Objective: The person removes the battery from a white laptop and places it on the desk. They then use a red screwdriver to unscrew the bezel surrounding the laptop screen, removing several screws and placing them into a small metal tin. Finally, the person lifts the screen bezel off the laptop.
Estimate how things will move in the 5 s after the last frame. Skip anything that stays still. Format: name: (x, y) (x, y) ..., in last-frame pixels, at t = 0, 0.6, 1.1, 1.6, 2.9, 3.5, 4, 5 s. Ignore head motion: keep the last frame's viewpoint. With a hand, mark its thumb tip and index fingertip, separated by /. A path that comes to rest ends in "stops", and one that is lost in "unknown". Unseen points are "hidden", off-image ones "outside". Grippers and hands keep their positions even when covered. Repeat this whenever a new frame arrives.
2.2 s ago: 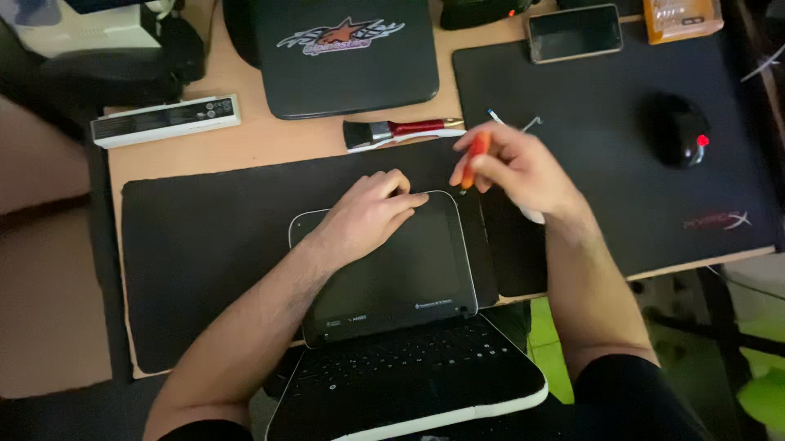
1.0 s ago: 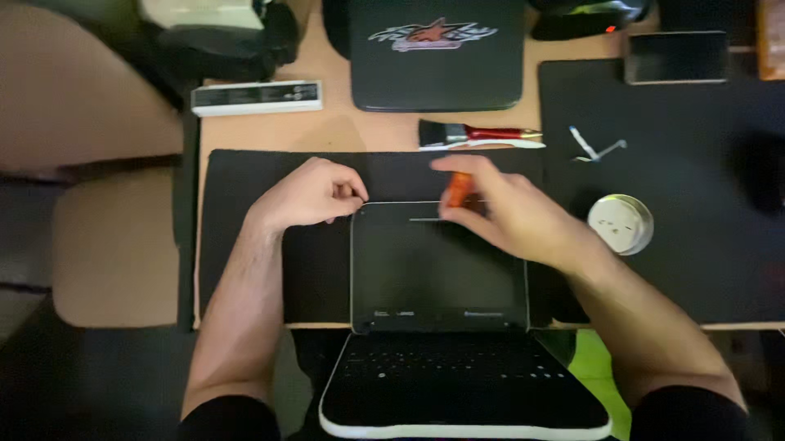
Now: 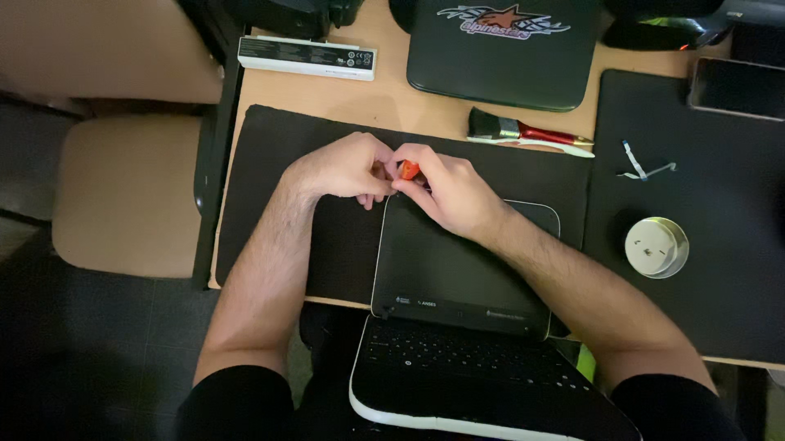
red-orange screwdriver: (408, 172) (404, 169) (400, 173) (404, 172) (405, 170) (405, 167) (414, 157) (746, 255)
left hand: (393, 194)/(397, 187) (398, 191)/(400, 187) (398, 194)/(400, 188) (397, 191)/(400, 187) (395, 192)/(399, 187) (395, 192)/(397, 187) (397, 191)/(398, 187) (442, 185)/(436, 185)
right hand: (400, 182)/(397, 157) (399, 176)/(379, 155) (404, 168)/(388, 155) (410, 156)/(392, 158) (417, 147)/(390, 156) (416, 152)/(388, 140) (418, 149)/(401, 136) (692, 245)/(711, 241)

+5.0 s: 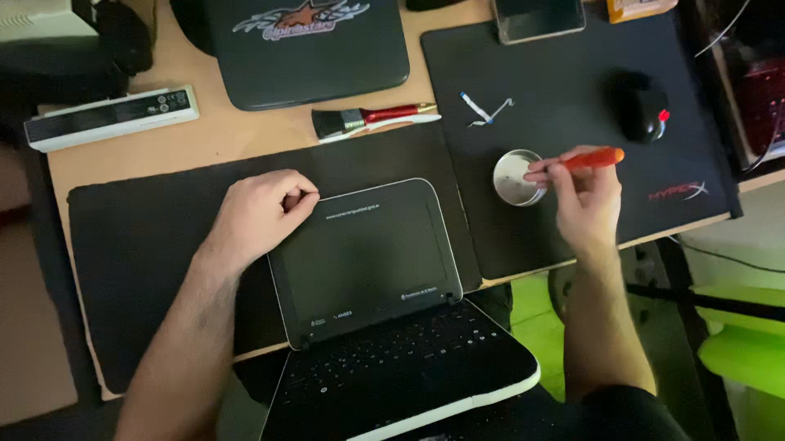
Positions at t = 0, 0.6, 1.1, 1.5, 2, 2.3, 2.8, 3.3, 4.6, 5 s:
red-orange screwdriver: (583, 160) (472, 279) (466, 285) (471, 304) (469, 296) (467, 295) (468, 299) (465, 286) (475, 272) (569, 182)
left hand: (312, 197)/(307, 198) (314, 195)/(308, 198) (316, 194)/(308, 197) (316, 193)/(308, 196) (314, 195)/(307, 198) (313, 195)/(307, 199) (339, 209)/(336, 216) (373, 250)/(364, 254) stops
right hand: (543, 168)/(555, 158) (460, 289)/(461, 269) (455, 294)/(455, 281) (471, 311)/(450, 294) (471, 304)/(449, 303) (468, 301)/(450, 304) (470, 318)/(459, 298) (475, 283)/(446, 293) (477, 278)/(463, 267) (533, 187)/(558, 169)

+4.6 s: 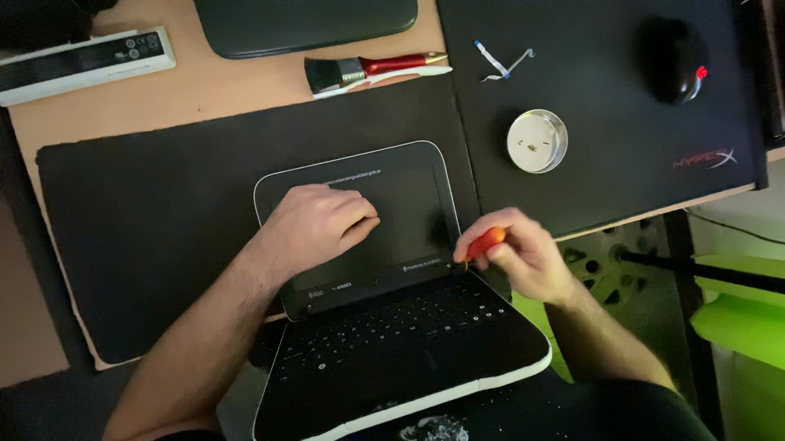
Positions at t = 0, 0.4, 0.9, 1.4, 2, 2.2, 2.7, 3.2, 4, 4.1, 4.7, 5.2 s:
red-orange screwdriver: (483, 244) (593, 146) (614, 124) (624, 111) (549, 141) (558, 151) (293, 305) (295, 310) (293, 323) (295, 326) (298, 316) (293, 319)
small round metal tin: (537, 141) (537, 141) (537, 141) (537, 141) (496, 175) (510, 172) stops
left hand: (373, 219)/(365, 224) (372, 212)/(362, 225) (372, 214)/(362, 224) (373, 218)/(362, 224) (372, 216)/(362, 221) (362, 208)/(350, 209) (334, 190)/(324, 193) (337, 188)/(320, 196) (336, 186)/(321, 195) (337, 187)/(324, 195) (337, 184)/(326, 197) (337, 184)/(317, 196)
right hand: (486, 251)/(470, 237) (552, 151)/(582, 131) (594, 124)/(596, 124) (605, 114)/(598, 110) (536, 140)/(526, 144) (527, 152)/(532, 154) (291, 315)/(275, 306) (300, 314)/(279, 307) (299, 344)/(278, 329) (296, 349)/(279, 337) (298, 337)/(286, 325) (294, 319)/(279, 326)

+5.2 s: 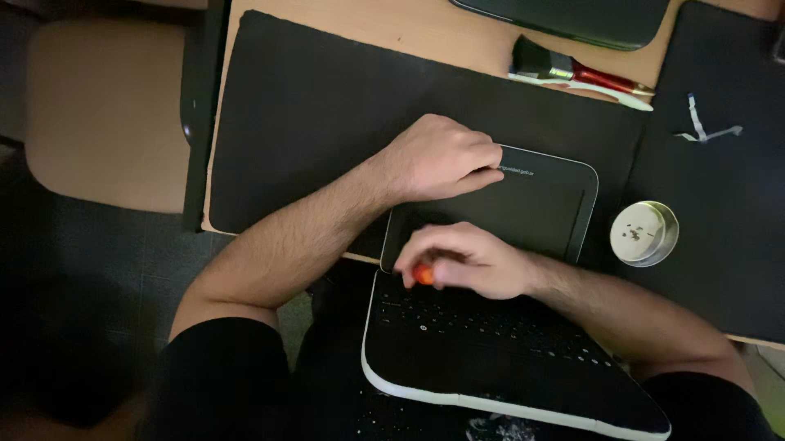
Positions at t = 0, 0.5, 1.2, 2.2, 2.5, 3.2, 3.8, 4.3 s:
red-orange screwdriver: (422, 273) (425, 266) (426, 253) (740, 239) (751, 239) (750, 235) (662, 196) (669, 166)
left hand: (499, 167)/(473, 169) (496, 168)/(475, 173) (498, 168)/(472, 172) (500, 169)/(486, 173) (503, 170)/(489, 173) (520, 186)/(537, 164) (560, 175)/(566, 159) (571, 173)/(558, 162)
right hand: (430, 274)/(400, 272) (429, 268)/(404, 274) (417, 271)/(394, 258) (683, 227)/(697, 227) (719, 232)/(708, 227) (730, 237)/(720, 214) (651, 190)/(635, 183) (625, 167)/(680, 147)

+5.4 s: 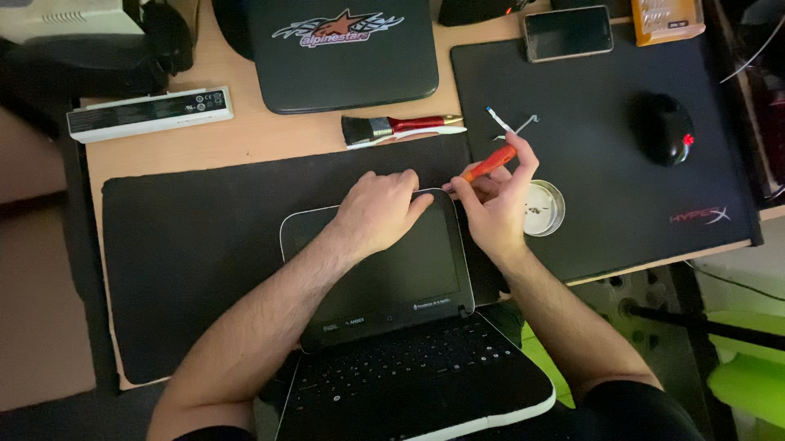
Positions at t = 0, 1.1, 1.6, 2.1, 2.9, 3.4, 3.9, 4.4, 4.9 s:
red-orange screwdriver: (487, 164) (473, 174) (487, 158) (479, 170) (483, 154) (484, 156) (489, 158) (500, 162) (499, 215)
left hand: (427, 195)/(414, 194) (426, 198)/(416, 196) (424, 192)/(417, 195) (422, 191)/(414, 197) (422, 200)/(414, 196) (424, 212)/(421, 190) (430, 210)/(429, 188) (450, 201)/(447, 197) (441, 205)/(444, 197)
right hand: (453, 180)/(510, 136) (446, 186)/(488, 151) (453, 177)/(503, 131) (448, 185)/(493, 146) (453, 172)/(502, 123) (457, 174)/(509, 124) (460, 174)/(514, 128) (466, 174)/(530, 131) (480, 216)/(501, 197)

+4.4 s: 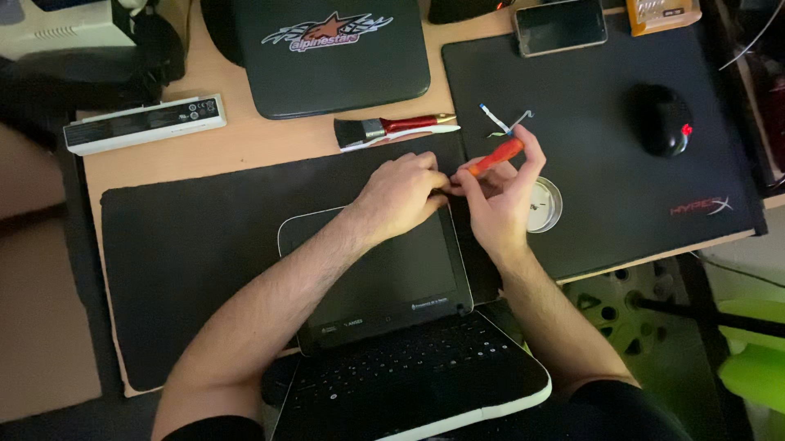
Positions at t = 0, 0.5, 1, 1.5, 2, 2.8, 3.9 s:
red-orange screwdriver: (493, 159) (494, 212) (480, 197) (475, 189) (498, 194) (541, 191) (536, 211)
left hand: (445, 201)/(442, 196) (436, 204)/(439, 196) (433, 207)/(437, 194) (435, 209)/(436, 194) (442, 208)/(441, 195) (477, 188)/(471, 185) (487, 221)/(470, 210)
right hand: (460, 173)/(522, 128) (476, 214)/(496, 194) (464, 202)/(474, 187) (460, 194)/(471, 181) (483, 193)/(493, 183) (530, 190)/(565, 167) (507, 211)/(560, 190)

